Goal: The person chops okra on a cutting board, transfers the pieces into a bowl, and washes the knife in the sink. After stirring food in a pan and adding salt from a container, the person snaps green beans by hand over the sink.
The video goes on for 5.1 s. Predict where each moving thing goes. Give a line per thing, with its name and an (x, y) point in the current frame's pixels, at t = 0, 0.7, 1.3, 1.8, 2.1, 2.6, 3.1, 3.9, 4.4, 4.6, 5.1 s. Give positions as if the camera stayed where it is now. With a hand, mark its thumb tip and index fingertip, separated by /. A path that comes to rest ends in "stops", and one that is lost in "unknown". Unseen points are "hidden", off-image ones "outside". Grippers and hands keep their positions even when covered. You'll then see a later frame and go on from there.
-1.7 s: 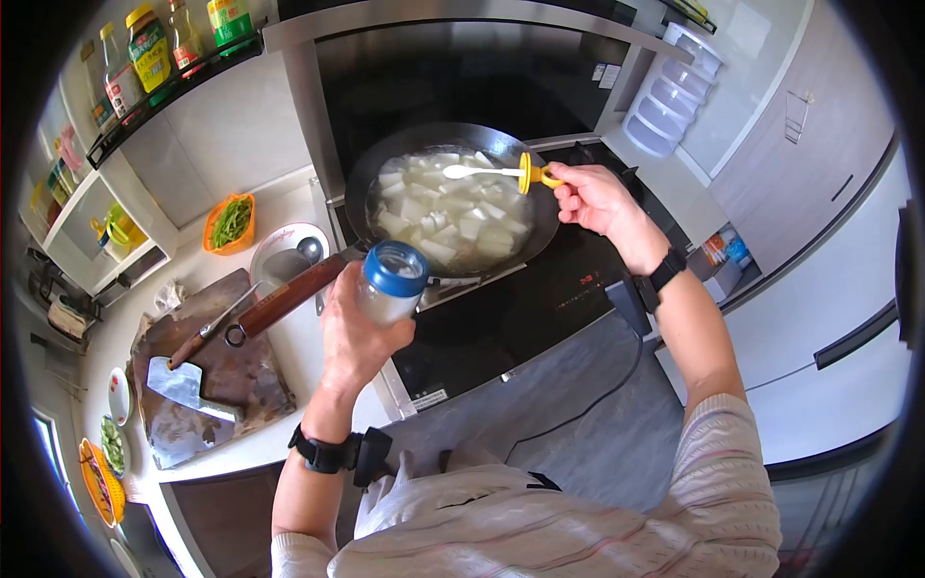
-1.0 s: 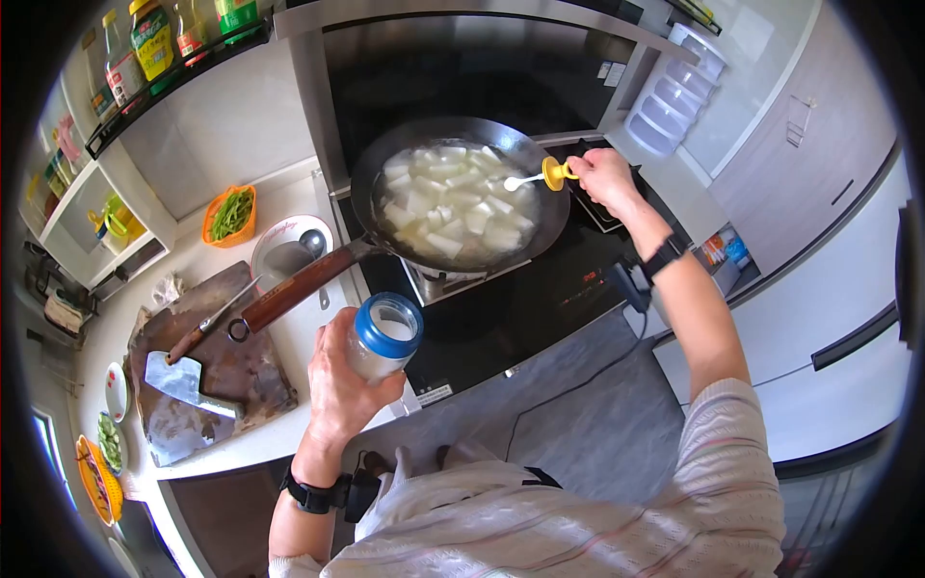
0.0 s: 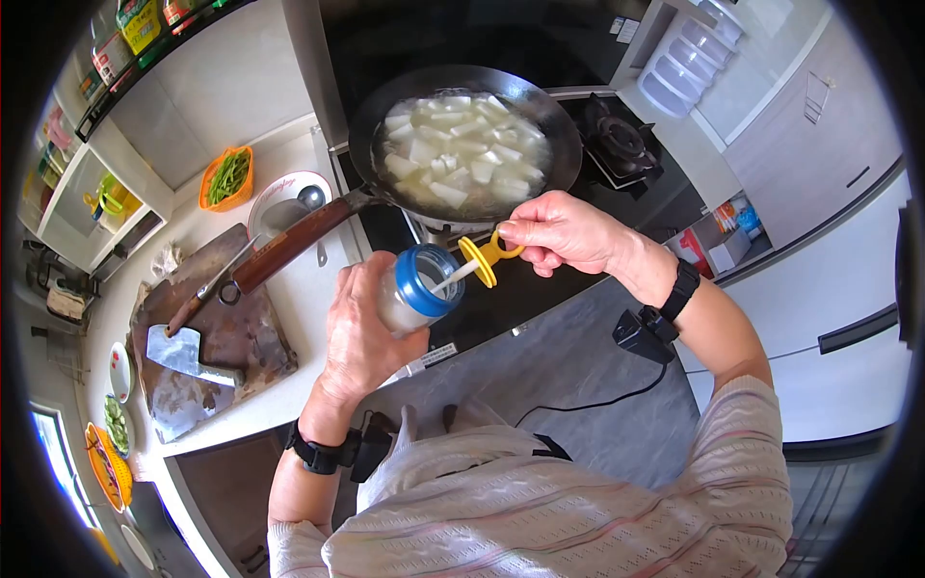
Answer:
salt jar with blue rim: (419, 289) (409, 246) (399, 273) (377, 277) (402, 283) (395, 283) (392, 289) (346, 345) (189, 403) (125, 378) (80, 251)
yellow lid with attached spoon: (480, 262) (537, 166) (515, 87) (499, 107) (449, 249) (485, 222) (574, 110) (386, 302) (180, 391) (111, 363) (68, 239)
left hand: (416, 329)/(396, 259) (423, 285)/(382, 225) (411, 316)/(372, 253) (391, 320)/(348, 257) (410, 327)/(375, 259) (407, 325)/(370, 260) (405, 332)/(367, 266) (367, 392)/(330, 317) (213, 433)/(191, 370) (145, 405)/(130, 349) (88, 252)/(77, 252)
right hand: (501, 226)/(510, 251) (567, 148)/(563, 164) (535, 73)/(541, 91) (518, 84)/(524, 108) (469, 216)/(486, 222) (507, 192)/(513, 215) (595, 98)/(598, 115) (396, 290)/(414, 273) (176, 394)/(173, 376) (121, 376)/(104, 331) (169, 324)/(158, 311)

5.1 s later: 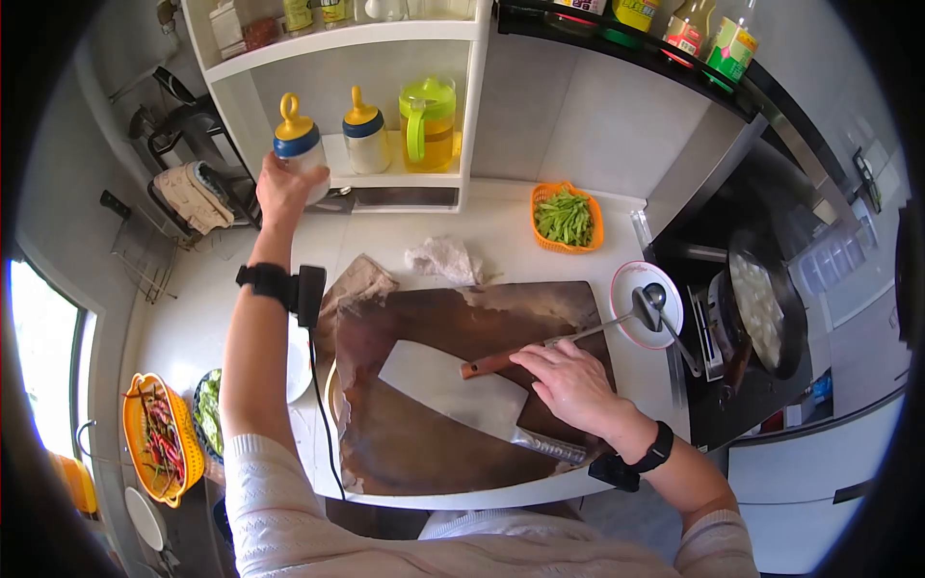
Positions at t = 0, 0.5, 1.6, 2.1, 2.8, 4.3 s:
salt jar with blue rim: (302, 159) (312, 141) (324, 145) stops
yellow lid with attached spoon: (293, 124) (301, 116) (312, 113) stops
metal spatula with wooden handle: (567, 340) (564, 343) (841, 341) (804, 348) (835, 329) (836, 318)
left hand: (322, 171)/(286, 154) (330, 145)/(299, 138) (412, 393)/(397, 363) (706, 429)/(702, 397) (723, 405)/(716, 377) (719, 404)/(711, 376)
right hand: (539, 381)/(520, 357) (519, 366)/(510, 353) (857, 372)/(862, 363) (835, 364)/(832, 360) (856, 353)/(858, 345) (853, 341)/(855, 333)

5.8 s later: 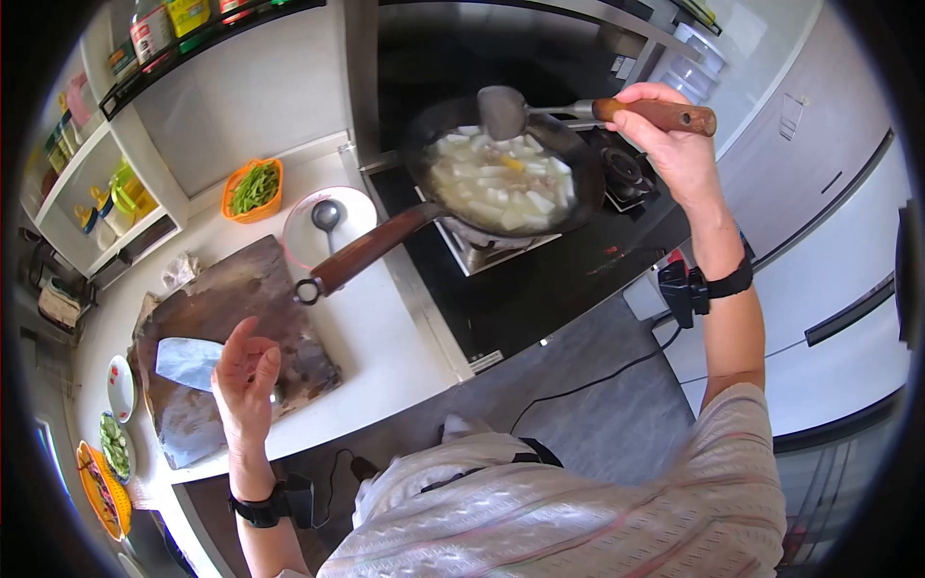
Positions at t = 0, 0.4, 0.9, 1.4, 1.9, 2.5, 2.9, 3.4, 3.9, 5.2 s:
metal spatula with wooden handle: (581, 110) (262, 127) (205, 283) (215, 274) (173, 312) hidden hidden hidden hidden hidden
bunch of long green beans: hidden (160, 541) (160, 541) (160, 541) (160, 541) (160, 541) (177, 559) (178, 561) (162, 564) (157, 557)
left hand: (272, 351)/(255, 321) (187, 425)/(176, 398) (169, 452)/(164, 434) (176, 484)/(171, 471) (156, 514)/(157, 505) outside (201, 561)/(195, 557) (192, 564)/(189, 557) (172, 572)/(166, 563) (160, 557)/(160, 551)
right hand: (619, 116)/(619, 103) (276, 101)/(278, 87) (203, 291)/(210, 284) (193, 280)/(199, 279) (192, 357)/(189, 348) (190, 411)/(184, 405) (143, 501)/(139, 498) (148, 546)/(147, 546) (152, 547)/(157, 549) (147, 551)/(156, 552)

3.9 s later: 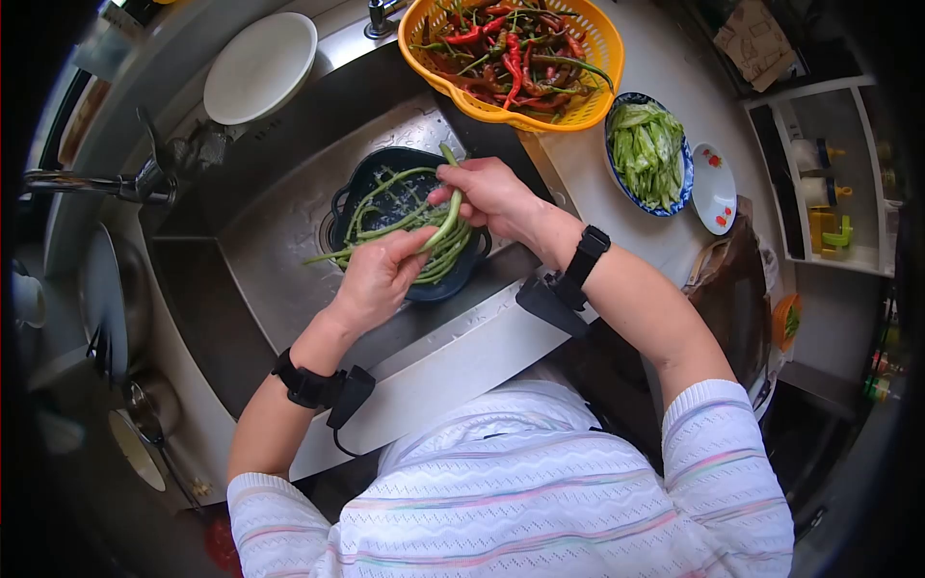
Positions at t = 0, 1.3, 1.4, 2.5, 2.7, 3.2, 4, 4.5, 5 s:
bunch of long green beans: (441, 231) (460, 222) (463, 226) (507, 221) (501, 222) (478, 211) (469, 212) (438, 266) (425, 278)
left hand: (427, 254)/(437, 231) (451, 220)/(460, 213) (455, 230)/(462, 221) (425, 216)/(431, 212) (424, 213)/(431, 193) (449, 242)/(462, 201) (452, 245)/(460, 214) (404, 262)/(411, 252) (382, 277)/(385, 277)
right hand: (439, 170)/(439, 184) (462, 190)/(450, 200) (467, 192)/(454, 200) (511, 204)/(495, 199) (502, 189)/(486, 191) (488, 187)/(471, 178) (476, 220)/(456, 208) (440, 276)/(434, 260) (424, 291)/(407, 273)

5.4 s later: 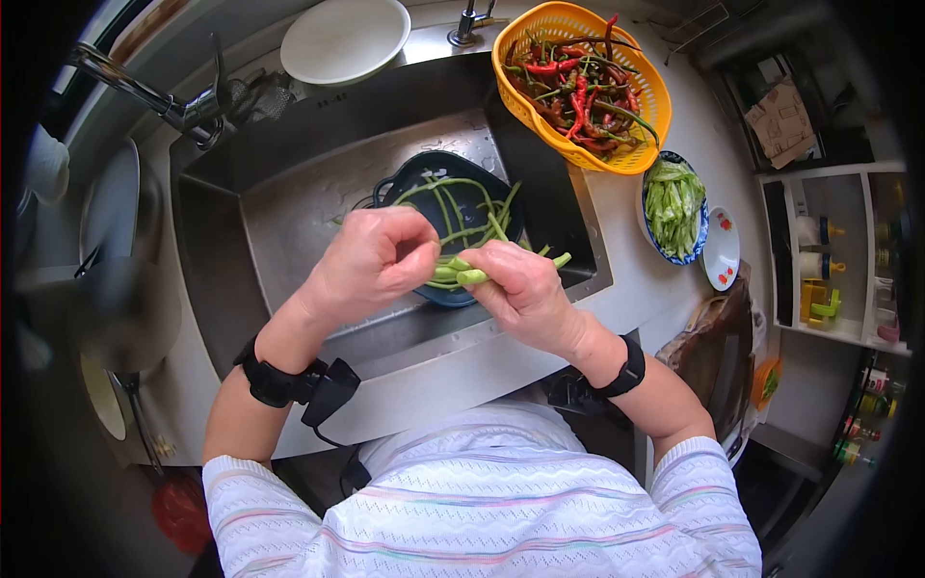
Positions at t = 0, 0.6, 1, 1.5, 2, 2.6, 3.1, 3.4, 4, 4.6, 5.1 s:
bunch of long green beans: (465, 272) (438, 269) (433, 280) (430, 296) (444, 297) (439, 253) (434, 258) (440, 255) (431, 248) (468, 229) (449, 246)
left hand: (429, 247)/(425, 262) (395, 272)/(408, 267) (398, 279)/(406, 285) (394, 287)/(404, 291) (420, 295)/(425, 302) (405, 283)/(416, 290) (404, 268)/(413, 279) (405, 266)/(414, 272) (420, 282)/(433, 286) (341, 324)/(348, 326) (163, 520)/(165, 518)
right hand: (468, 284)/(462, 264) (444, 281)/(437, 267) (448, 299)/(439, 279) (431, 319)/(421, 289) (424, 308)/(407, 283) (437, 261)/(437, 232) (434, 267)/(434, 243) (427, 263)/(426, 259) (412, 244)/(409, 234) (463, 149)/(455, 152) (424, 146)/(419, 148)

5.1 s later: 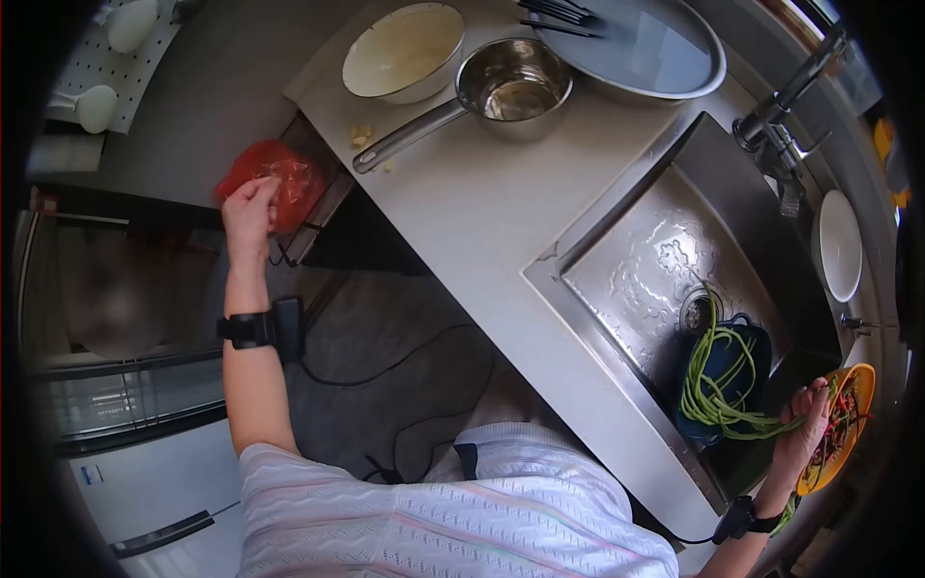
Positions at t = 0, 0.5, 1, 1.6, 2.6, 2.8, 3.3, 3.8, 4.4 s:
bunch of long green beans: (766, 426) (750, 418) (753, 414) (784, 443) (781, 520) (777, 495) (779, 449) stops
left hand: (273, 178)/(276, 179) (231, 190)/(229, 184) (243, 189)/(238, 189) (224, 125)/(207, 119) (720, 394)/(719, 377) (746, 412)/(745, 410) (771, 440)/(774, 436) (732, 374)/(728, 369) (781, 430)/(778, 427)
right hand: (824, 389)/(818, 381) (813, 365)/(806, 363) (815, 364)/(809, 359) (835, 414)/(825, 416) (802, 508)/(799, 500) (804, 476)/(799, 468) (804, 434)/(794, 435) (793, 430)/(788, 428) (799, 438)/(796, 425)

